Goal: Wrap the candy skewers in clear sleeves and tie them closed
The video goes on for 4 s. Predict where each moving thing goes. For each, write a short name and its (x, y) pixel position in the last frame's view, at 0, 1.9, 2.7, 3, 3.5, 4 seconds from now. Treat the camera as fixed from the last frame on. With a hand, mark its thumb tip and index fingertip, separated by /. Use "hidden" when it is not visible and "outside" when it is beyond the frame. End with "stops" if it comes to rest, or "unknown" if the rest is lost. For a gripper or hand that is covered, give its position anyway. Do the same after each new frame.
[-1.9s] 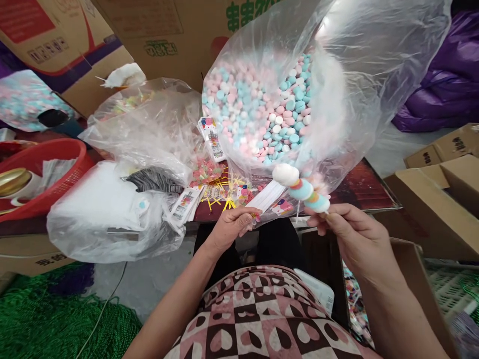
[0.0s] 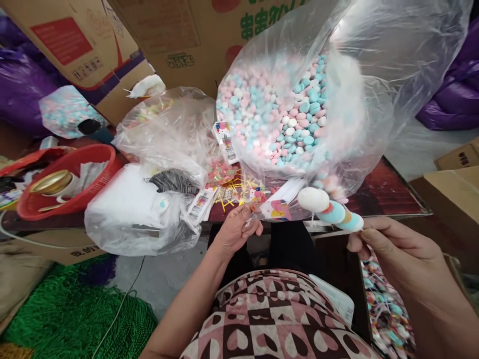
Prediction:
white and blue candy skewer: (333, 211) (321, 226) (309, 221) (306, 220) (296, 229) (291, 228)
clear printed candy sleeve: (269, 210) (276, 218) (274, 216) (275, 218) (286, 227) (287, 228)
left hand: (251, 205)/(259, 213) (258, 211)/(265, 215) (261, 209)/(265, 211) (263, 211)/(266, 212) (270, 217)/(274, 217) (270, 216)/(275, 217)
right hand: (359, 230)/(354, 233) (362, 236)/(365, 250) (342, 238)/(343, 242) (338, 238)/(337, 236) (332, 238)/(332, 249) (321, 238)/(320, 243)

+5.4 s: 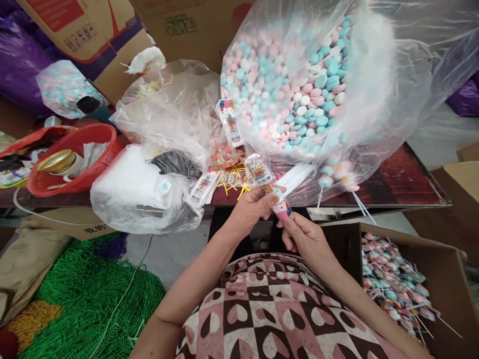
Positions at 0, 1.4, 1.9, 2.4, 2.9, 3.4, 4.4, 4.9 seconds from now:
white and blue candy skewer: (270, 189) (253, 182) (278, 189) (266, 190) (194, 177) (190, 178) (193, 181) (218, 173)
clear printed candy sleeve: (268, 186) (253, 182) (278, 189) (267, 189) (194, 177) (190, 178) (193, 181) (218, 173)
clear printed candy sleeve: (238, 178) (238, 178) (238, 178) (238, 178) (231, 178) hidden hidden (251, 173)
left hand: (279, 196)/(284, 196) (274, 194)/(275, 208) (288, 217)/(281, 223) (264, 212)/(263, 218) (198, 189)/(208, 198) (195, 189)/(205, 198) (198, 190)/(208, 198) (224, 190)/(225, 200)
right hand: (283, 218)/(279, 229) (278, 217)/(277, 229) (272, 200)/(272, 186) (256, 197)/(268, 198) (234, 187)/(236, 189) (240, 179)/(239, 182) (241, 187)/(244, 191) (228, 189)/(228, 191)

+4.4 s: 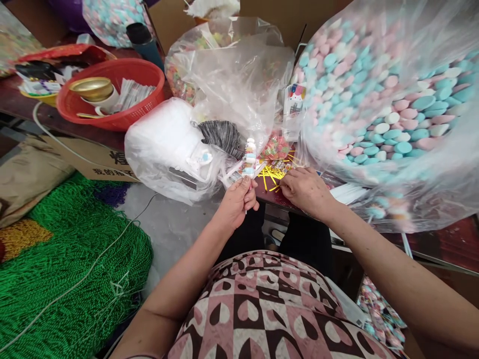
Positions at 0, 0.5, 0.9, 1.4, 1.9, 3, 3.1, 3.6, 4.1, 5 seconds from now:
white and blue candy skewer: (249, 161) (277, 162) (283, 165) (287, 166) (321, 190) (292, 193) (302, 229) (297, 237) (301, 246) outside
clear printed candy sleeve: (249, 161) (277, 162) (283, 164) (287, 165) (321, 190) (292, 193) (302, 229) (297, 237) (301, 246) outside
gold twist tie: hidden (277, 181) (275, 185) (281, 188) (297, 213) (304, 193) (305, 190) (310, 200) hidden hidden
left hand: (253, 173)/(256, 185) (277, 182)/(272, 192) unknown
right hand: (284, 183)/(284, 189) (281, 183)/(277, 184) (279, 188)/(276, 189) (284, 189)/(282, 193) (295, 213)/(288, 205) (294, 201)/(290, 205) (310, 191)/(302, 194) (313, 202)/(302, 205) (330, 210)/(324, 216) outside

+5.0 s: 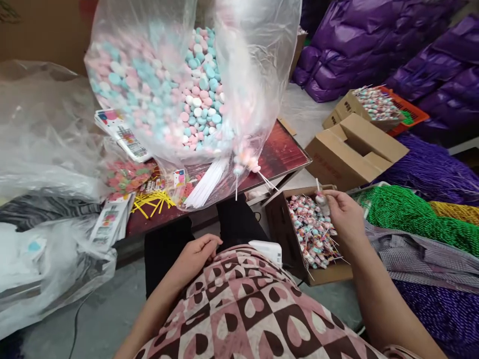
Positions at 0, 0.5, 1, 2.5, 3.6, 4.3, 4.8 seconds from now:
clear printed candy sleeve: (169, 182) (169, 182) (169, 182) (169, 188) (175, 211) (102, 265) (144, 232)
right hand: (324, 196)/(321, 192) (304, 199)/(299, 193) (232, 203)/(226, 198) (204, 211)/(198, 206) (200, 189)/(206, 206) unknown

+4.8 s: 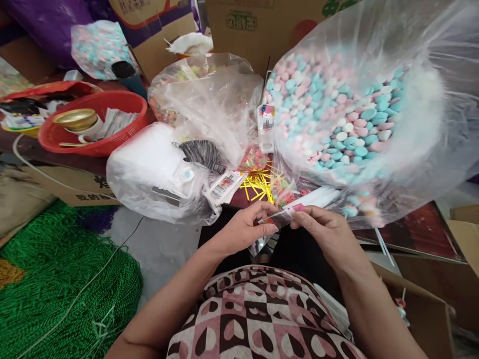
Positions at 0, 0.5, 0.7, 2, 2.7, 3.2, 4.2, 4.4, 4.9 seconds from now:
clear printed candy sleeve: (278, 214) (299, 226) (301, 227) (323, 215) (323, 209) (322, 209) (320, 228) stops
pink candy skewer: (370, 210) (370, 210) (370, 210) (370, 210) (389, 210) (386, 221) (376, 250) (377, 251) (385, 250)
left hand: (279, 228)/(277, 214) (290, 226)/(286, 226) (294, 220)/(283, 229) (302, 206)/(288, 217) (304, 203)/(294, 215) (297, 206)/(298, 220) (300, 215)/(288, 224) stops
right hand: (295, 213)/(292, 216) (313, 219)/(309, 218) (316, 216)/(317, 232) (385, 227)/(374, 220) (424, 238)/(410, 236) unknown

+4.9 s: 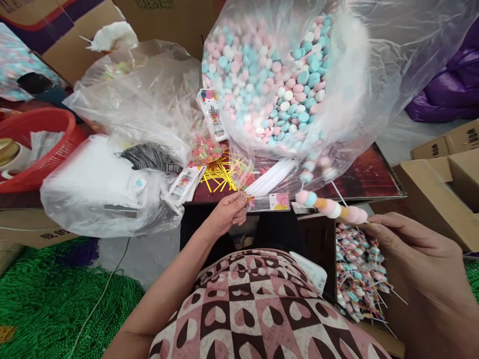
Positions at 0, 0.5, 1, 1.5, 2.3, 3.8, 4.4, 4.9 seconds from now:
clear printed candy sleeve: (268, 202) (272, 204) (271, 205) (269, 206) (266, 204) (254, 186) (263, 200) (267, 206)
pink candy skewer: (330, 207) (322, 212) (316, 211) (311, 217) (341, 196) hidden (304, 210) (301, 214)
left hand: (248, 196)/(245, 206) (252, 198)/(247, 208) (254, 197)/(249, 205) (255, 197)/(250, 204) (253, 196)/(249, 204) (236, 186)/(234, 200) (244, 191)/(237, 204) (245, 194)/(240, 207)
right hand: (363, 226)/(364, 221) (356, 228)/(354, 225) (351, 229)/(349, 227) (348, 227)/(344, 226) (356, 220)/(353, 221) unknown

